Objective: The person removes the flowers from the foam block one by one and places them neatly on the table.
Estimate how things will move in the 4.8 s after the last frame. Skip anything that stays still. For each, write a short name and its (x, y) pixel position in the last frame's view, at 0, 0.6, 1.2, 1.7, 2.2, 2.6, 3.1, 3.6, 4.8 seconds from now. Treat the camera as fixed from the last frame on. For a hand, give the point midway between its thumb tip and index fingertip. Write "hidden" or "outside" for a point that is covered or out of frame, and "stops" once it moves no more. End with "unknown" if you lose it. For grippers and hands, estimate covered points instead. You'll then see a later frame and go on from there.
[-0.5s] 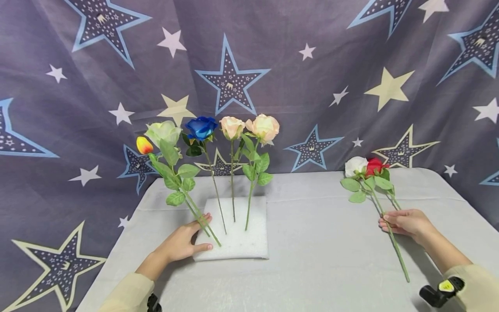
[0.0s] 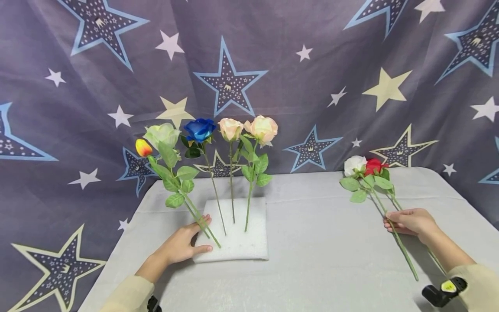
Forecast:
right hand: (379, 218) (383, 212) (360, 193) (329, 185) (305, 183) (288, 185) (266, 191) (254, 193) (245, 191)

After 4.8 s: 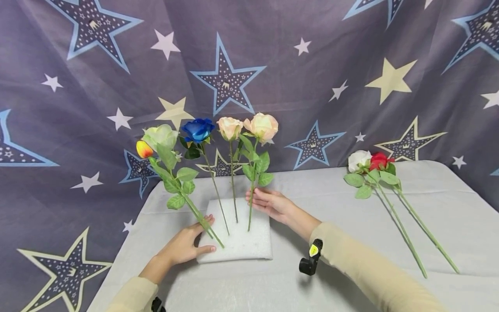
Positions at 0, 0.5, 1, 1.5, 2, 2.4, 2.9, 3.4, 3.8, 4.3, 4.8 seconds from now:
large peach rose with green stem: (254, 173) (257, 172) (251, 175) (252, 176) (240, 176) (236, 176) (241, 169) (251, 172) (258, 180) (270, 186) (281, 191)
right hand: (247, 190) (246, 192) (244, 198) (245, 199) (238, 198) (234, 198) (238, 192) (245, 196) (253, 201) (265, 207) (277, 209)

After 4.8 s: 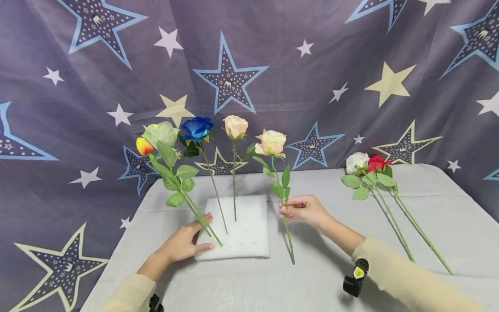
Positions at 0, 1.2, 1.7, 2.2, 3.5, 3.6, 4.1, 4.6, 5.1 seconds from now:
large peach rose with green stem: (280, 190) (319, 198) (338, 201) (354, 203) (353, 208) stops
right hand: (276, 208) (315, 210) (332, 210) (347, 208) (354, 207) (354, 204) (333, 181) (300, 169) (268, 167)

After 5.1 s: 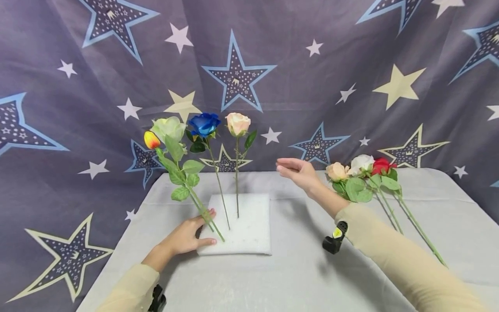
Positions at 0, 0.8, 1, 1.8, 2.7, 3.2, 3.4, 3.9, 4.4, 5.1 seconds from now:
small pale pink rose with dark stem: (237, 163) (237, 163) (237, 163) (235, 167) (241, 167) (251, 163) (253, 164) (268, 164) (281, 174) (298, 204)
right hand: (273, 165) (241, 178) (237, 181) (228, 190) (232, 188) (239, 182) (242, 183) (255, 181) (271, 190) (293, 218)

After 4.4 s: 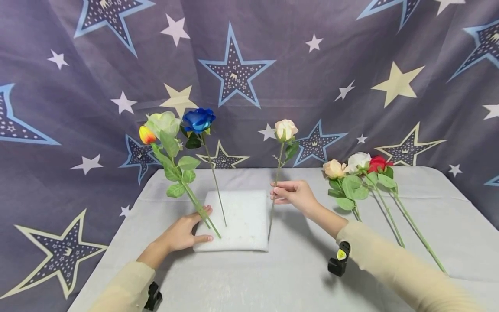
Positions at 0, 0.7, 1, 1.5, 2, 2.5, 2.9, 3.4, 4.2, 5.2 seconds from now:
small pale pink rose with dark stem: (279, 172) (296, 202) (308, 206) (324, 201) (331, 203) (329, 204) stops
right hand: (268, 188) (290, 215) (303, 217) (318, 211) (327, 209) (327, 210) (310, 200) (265, 195) (231, 180) (213, 188)

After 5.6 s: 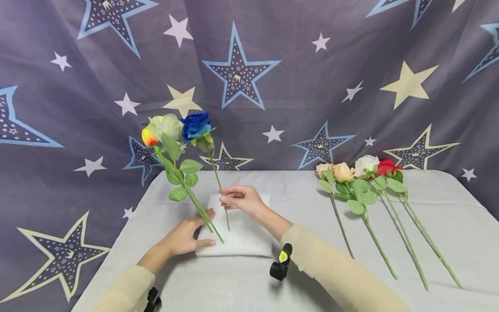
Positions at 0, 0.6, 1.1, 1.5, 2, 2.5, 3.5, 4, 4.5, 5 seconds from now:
blue artificial rose: (214, 167) (228, 168) (229, 171) (234, 171) (231, 172) (225, 175) (262, 167) (297, 190) (312, 206) (317, 212)
right hand: (217, 196) (223, 197) (223, 199) (226, 197) (224, 196) (221, 200) (255, 184) (289, 197) (306, 211) (311, 212)

